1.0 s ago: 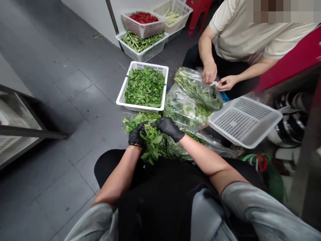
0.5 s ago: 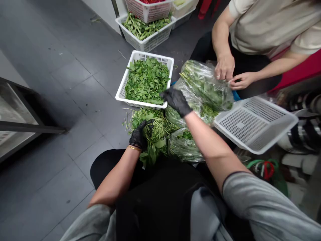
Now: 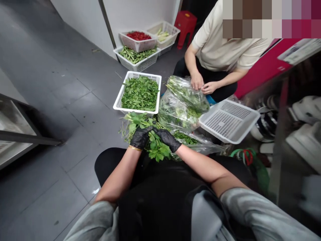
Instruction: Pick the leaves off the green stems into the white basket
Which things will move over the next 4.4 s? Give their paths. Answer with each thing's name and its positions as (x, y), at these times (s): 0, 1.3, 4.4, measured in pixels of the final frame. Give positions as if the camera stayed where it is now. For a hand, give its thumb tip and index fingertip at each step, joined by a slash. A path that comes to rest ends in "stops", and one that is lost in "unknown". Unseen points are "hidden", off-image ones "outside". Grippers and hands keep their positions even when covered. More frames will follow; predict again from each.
bunch of leafy green stems: (156, 144) (149, 151) (151, 159)
right hand: (150, 131)/(152, 137) (162, 138)/(164, 136) (162, 130)/(165, 133)

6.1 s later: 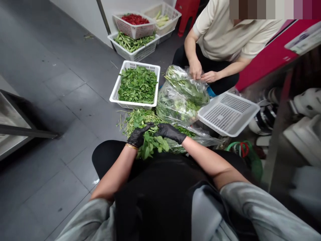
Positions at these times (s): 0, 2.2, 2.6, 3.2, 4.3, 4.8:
bunch of leafy green stems: (152, 142) (143, 118) (146, 130) (144, 142) hidden (143, 140)
right hand: (153, 132)/(158, 131) (144, 102)/(142, 106) (148, 123)/(148, 130) unknown

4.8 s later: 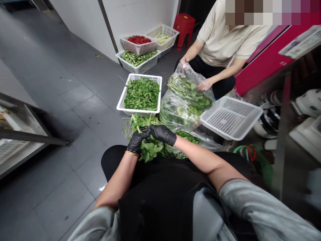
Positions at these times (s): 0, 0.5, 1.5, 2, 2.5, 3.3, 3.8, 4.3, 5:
bunch of leafy green stems: (148, 144) (145, 138) (145, 140) (149, 133) (154, 136) (157, 142) (154, 140) (152, 138) (144, 141)
left hand: (151, 133)/(148, 132) (148, 127)/(147, 126) (143, 128)/(150, 130) (149, 132)/(151, 131) unknown
right hand: (151, 131)/(150, 132) (149, 83)/(153, 76) (151, 78)/(155, 73) (150, 111)/(149, 115) (158, 120)/(160, 125) (165, 118)/(168, 125) (175, 113)/(165, 116) (157, 125)/(154, 130) (169, 125)/(170, 128)

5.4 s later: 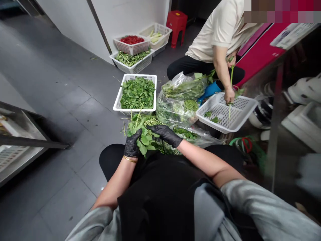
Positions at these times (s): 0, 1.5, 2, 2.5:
bunch of leafy green stems: (144, 136) (143, 145) (144, 144) (145, 143)
right hand: (154, 125)/(153, 127) (151, 134)/(153, 137) (157, 147)/(159, 152) (140, 141)/(142, 138)

